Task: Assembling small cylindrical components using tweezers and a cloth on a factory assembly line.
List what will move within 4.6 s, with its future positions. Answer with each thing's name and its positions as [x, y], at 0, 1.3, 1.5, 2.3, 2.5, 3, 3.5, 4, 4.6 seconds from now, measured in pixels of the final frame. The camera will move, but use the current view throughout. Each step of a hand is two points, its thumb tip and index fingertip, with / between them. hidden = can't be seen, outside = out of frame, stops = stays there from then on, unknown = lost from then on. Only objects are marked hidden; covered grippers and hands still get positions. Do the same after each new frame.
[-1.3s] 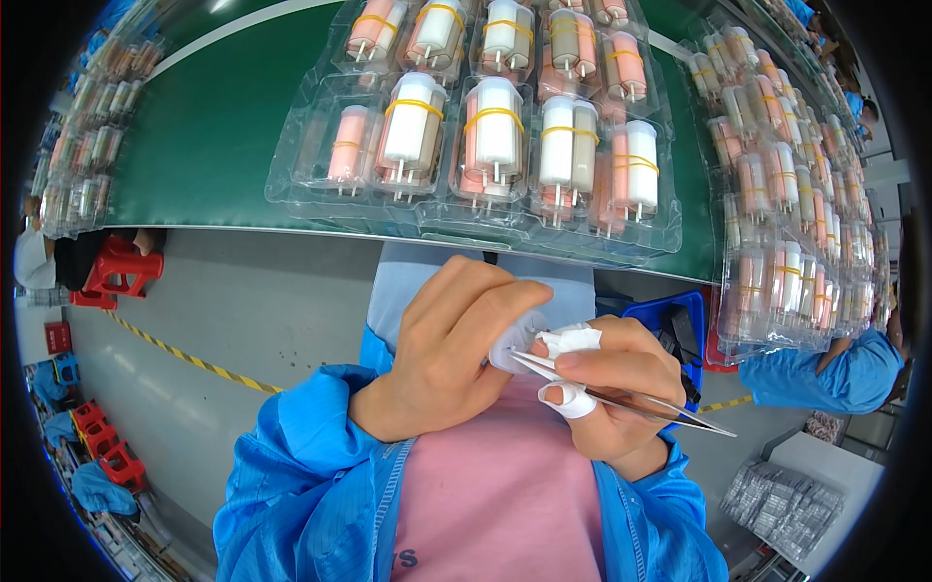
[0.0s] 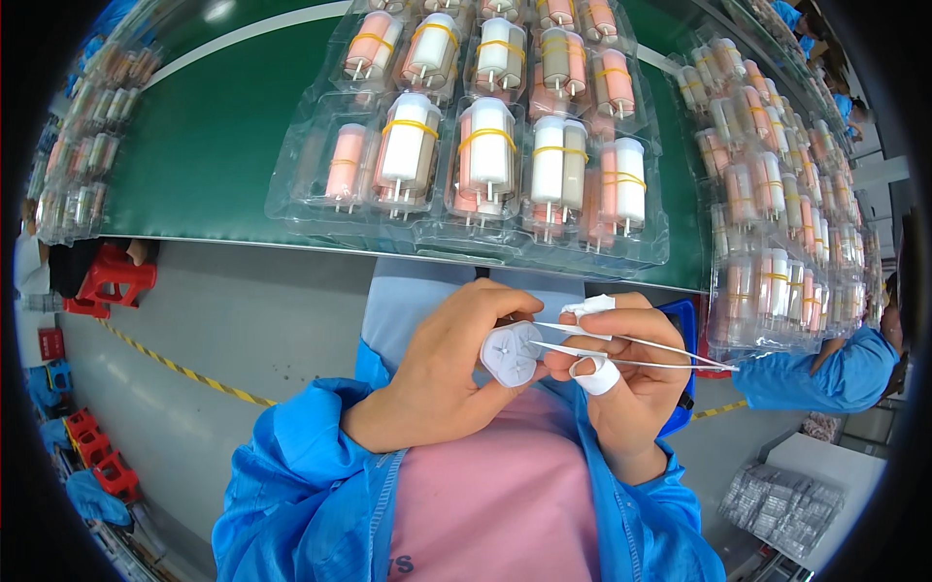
bundle of small cylinders with translucent caps: [511, 354] [508, 339] [507, 339] [507, 339] [508, 340] [504, 333] [504, 332] [511, 343] [508, 346]
metal tweezers with white tips: [629, 351] [612, 370] [611, 367] [610, 379] [612, 378] [635, 376] [617, 415] [617, 386] [607, 400]
left hand: [541, 364]/[531, 316] [528, 343]/[522, 316] [528, 345]/[520, 316] [521, 347]/[516, 317] [520, 343]/[514, 313] [532, 343]/[515, 311] [541, 346]/[519, 315] [531, 350]/[525, 323] [517, 339]/[513, 320]
right hand: [568, 370]/[587, 320] [530, 366]/[549, 337] [532, 365]/[549, 335] [526, 367]/[536, 343] [528, 362]/[536, 342] [557, 397]/[576, 363] [543, 417]/[550, 392] [538, 385]/[555, 351] [524, 391]/[538, 360]

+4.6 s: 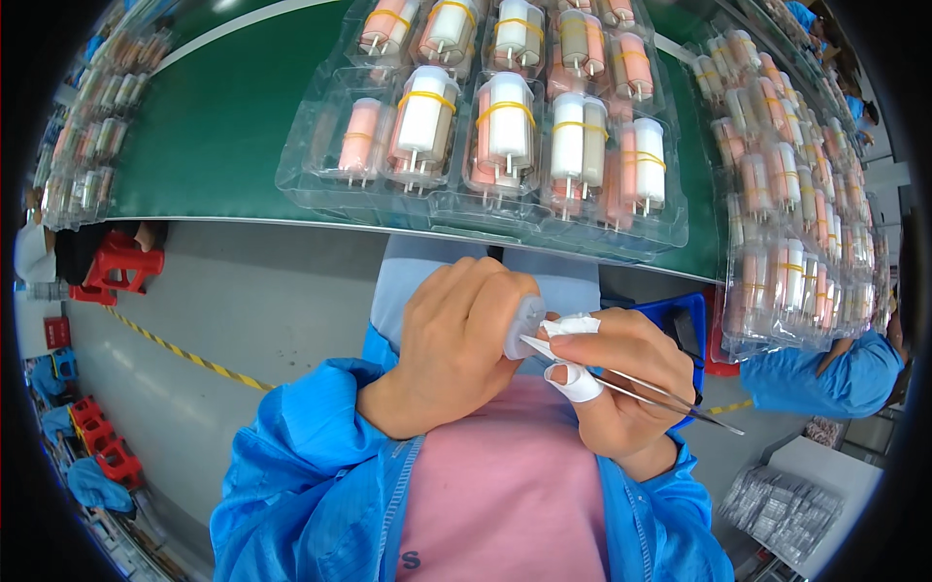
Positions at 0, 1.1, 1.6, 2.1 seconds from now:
metal tweezers with white tips: [626, 384] [643, 352] stops
left hand: [531, 322]/[528, 299] [566, 349]/[545, 323] stops
right hand: [539, 373]/[555, 339] [566, 355]/[582, 319] unknown

